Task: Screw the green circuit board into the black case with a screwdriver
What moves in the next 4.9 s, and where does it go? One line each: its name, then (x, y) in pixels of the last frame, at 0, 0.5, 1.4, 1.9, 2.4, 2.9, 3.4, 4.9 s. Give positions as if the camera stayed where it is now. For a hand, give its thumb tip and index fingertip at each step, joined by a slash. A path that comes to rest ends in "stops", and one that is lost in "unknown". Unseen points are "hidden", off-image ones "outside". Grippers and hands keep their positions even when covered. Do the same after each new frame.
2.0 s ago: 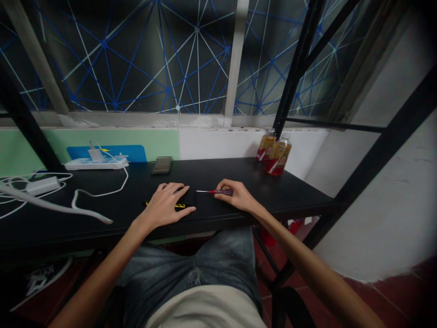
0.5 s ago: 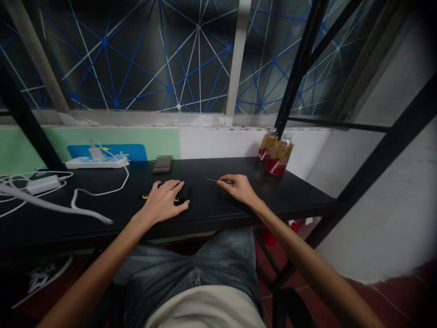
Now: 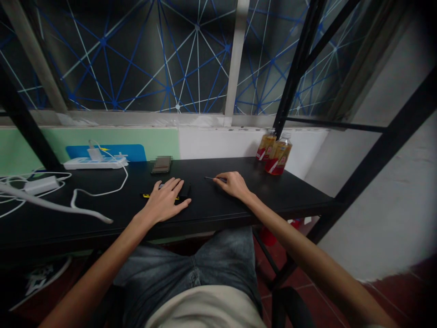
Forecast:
red and purple handled screwdriver: (220, 179) (211, 179) (202, 190) (201, 192) (203, 193) (203, 194) (208, 192) (208, 195)
left hand: (189, 200)/(185, 182) (188, 189)/(186, 185) (183, 188)/(183, 188) (181, 190)/(182, 191) (182, 190)/(182, 192) (184, 191)/(183, 192) (187, 200)/(183, 179) (185, 200)/(184, 184)
right hand: (215, 180)/(214, 179) (210, 181)/(207, 180) (202, 192)/(198, 191) (201, 195)/(197, 194) (201, 195)/(198, 195) (201, 195)/(198, 195) (208, 193)/(204, 194) (207, 192)/(207, 200)

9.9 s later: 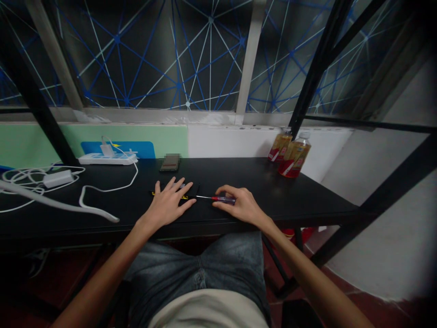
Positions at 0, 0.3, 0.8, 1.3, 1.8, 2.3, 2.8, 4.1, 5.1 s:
right hand: (214, 203)/(216, 198) (215, 201)/(215, 198) (215, 200)/(216, 201) (220, 195)/(218, 195) (220, 196)/(218, 197) (220, 197)/(218, 197) (219, 197)/(218, 197) (219, 200)/(225, 199) (219, 198)/(224, 199)

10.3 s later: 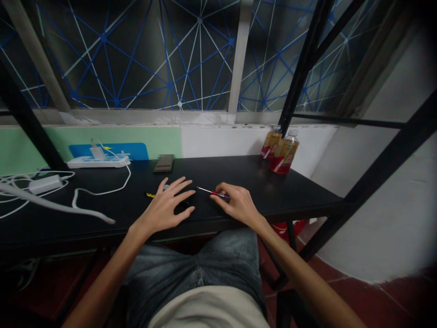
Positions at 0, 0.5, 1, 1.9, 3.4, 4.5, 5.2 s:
red and purple handled screwdriver: (214, 193) (217, 191) (219, 190) (220, 189) (207, 202) (207, 201) (202, 203)
left hand: (192, 208)/(197, 193) (205, 204)/(206, 184) (207, 198)/(208, 186) (207, 191)/(207, 183) (182, 206)/(184, 186) stops
right hand: (213, 197)/(216, 195) (216, 194)/(218, 194) (217, 191)/(220, 192) (218, 191)/(221, 192) (207, 205)/(202, 205) (202, 197)/(210, 209) (201, 203)/(202, 208)

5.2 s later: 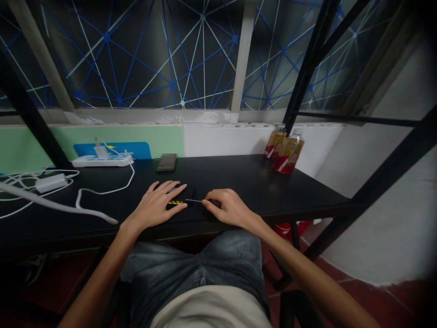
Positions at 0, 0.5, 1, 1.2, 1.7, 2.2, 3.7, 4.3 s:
right hand: (204, 203)/(205, 207) (210, 203)/(209, 208) (210, 204)/(209, 208) (209, 204)/(209, 208) (209, 205)/(211, 205) (211, 206)/(210, 203) (210, 206)/(215, 201) (206, 203)/(213, 199)

